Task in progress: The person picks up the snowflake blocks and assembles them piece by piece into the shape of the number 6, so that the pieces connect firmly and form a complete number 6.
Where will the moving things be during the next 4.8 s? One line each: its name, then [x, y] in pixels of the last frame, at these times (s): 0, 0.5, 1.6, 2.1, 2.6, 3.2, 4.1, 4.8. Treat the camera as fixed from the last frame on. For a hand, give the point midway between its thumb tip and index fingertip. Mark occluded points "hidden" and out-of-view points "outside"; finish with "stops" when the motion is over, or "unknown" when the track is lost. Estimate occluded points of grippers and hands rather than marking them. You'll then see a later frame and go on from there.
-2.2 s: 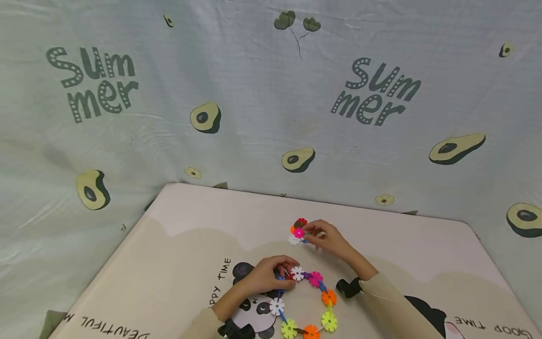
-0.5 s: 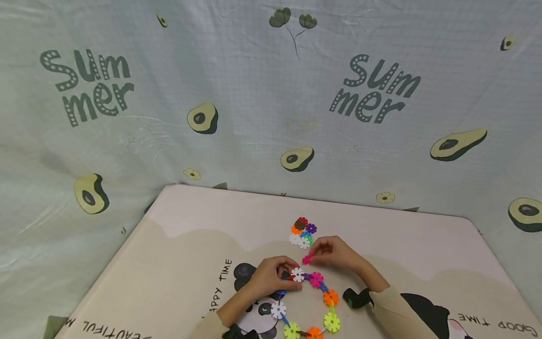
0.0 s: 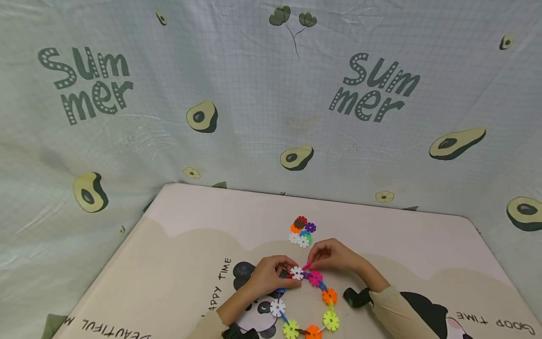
white snowflake block: [303, 242] [303, 242] [303, 242] [302, 241] [302, 248] [307, 253] [312, 263] [308, 263]
right hand: [307, 265] [305, 267] [301, 264] [299, 242] [299, 247] [302, 254] [305, 258] [304, 259]

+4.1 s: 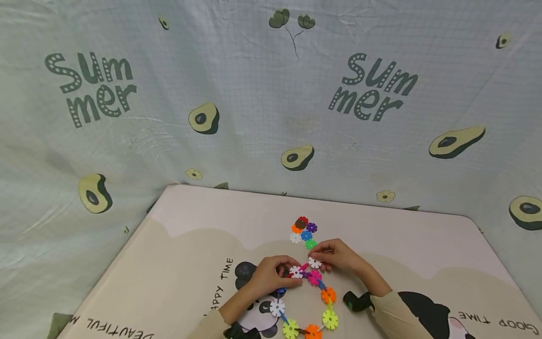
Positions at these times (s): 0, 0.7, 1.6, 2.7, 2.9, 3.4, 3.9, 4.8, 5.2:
green snowflake block: [311, 245] [311, 245] [311, 245] [311, 245] [311, 245] [311, 245] [311, 242] [318, 255] [318, 257]
left hand: [298, 274] [296, 274] [295, 274] [295, 274] [295, 274] [296, 274] [298, 276] [299, 270] [298, 259]
right hand: [307, 257] [306, 258] [303, 260] [304, 260] [304, 259] [303, 258] [308, 244] [316, 254] [317, 258]

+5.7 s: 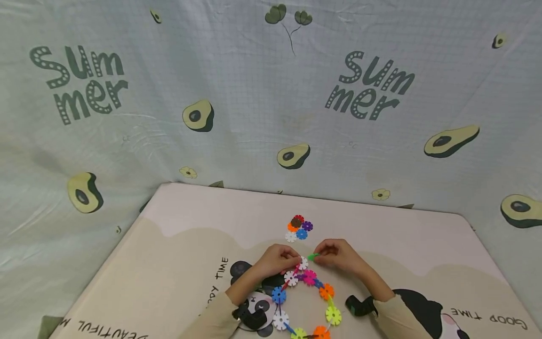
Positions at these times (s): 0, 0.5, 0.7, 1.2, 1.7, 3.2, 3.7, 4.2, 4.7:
blue snowflake block: [302, 234] [302, 234] [302, 234] [302, 234] [302, 234] [315, 255] stops
right hand: [311, 257] [308, 260] [308, 261] [305, 262] [306, 247] [311, 248] [312, 250] stops

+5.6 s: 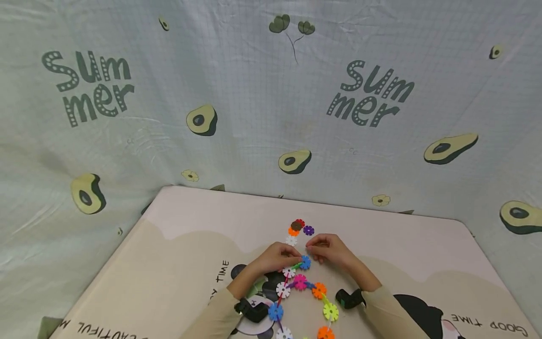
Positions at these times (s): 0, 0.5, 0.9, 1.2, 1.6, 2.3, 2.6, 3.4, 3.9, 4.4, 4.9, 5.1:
purple snowflake block: [308, 230] [309, 230] [309, 234] [310, 239] [311, 248] [314, 262] [312, 262] stops
white snowflake block: [291, 240] [291, 240] [291, 240] [291, 240] [291, 240] [291, 240] [291, 240] [291, 240] [291, 240] [291, 240] [297, 245] [300, 249]
right hand: [304, 248] [306, 231] [305, 234] [307, 239] [309, 247] [312, 262] [310, 265] [308, 267] [305, 258] [296, 240] [293, 246] [298, 249]

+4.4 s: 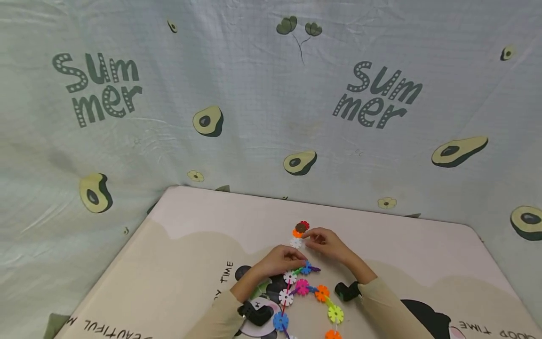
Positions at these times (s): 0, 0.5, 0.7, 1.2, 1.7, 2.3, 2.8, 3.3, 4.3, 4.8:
blue snowflake block: [306, 267] [304, 267] [304, 267] [305, 268] [305, 267] [305, 264] [305, 264] [304, 266] [298, 263] [293, 268]
purple snowflake block: [315, 269] [315, 269] [315, 269] [315, 269] [315, 269] [315, 269] [315, 269] [315, 269] [315, 269] [303, 263]
white snowflake block: [296, 242] [302, 247] [305, 251] [313, 257] [324, 259] [325, 266] [325, 266] [322, 266] [315, 261] [310, 263]
right hand: [301, 242] [297, 248] [302, 251] [310, 252] [321, 256] [322, 263] [322, 263] [318, 263] [313, 257] [307, 256]

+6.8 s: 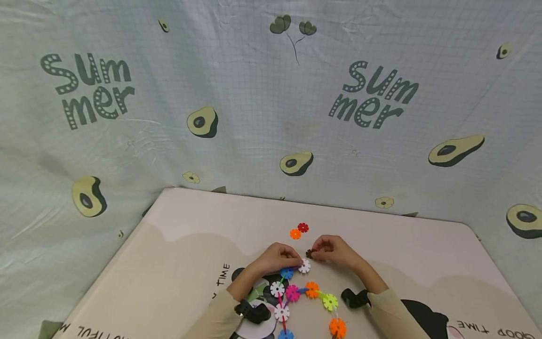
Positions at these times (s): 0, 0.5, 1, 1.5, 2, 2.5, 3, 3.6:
brown snowflake block: [310, 253] [315, 265] stops
right hand: [309, 253] [316, 266] [313, 266] [309, 268] [308, 267] [307, 267] [306, 269] [311, 259]

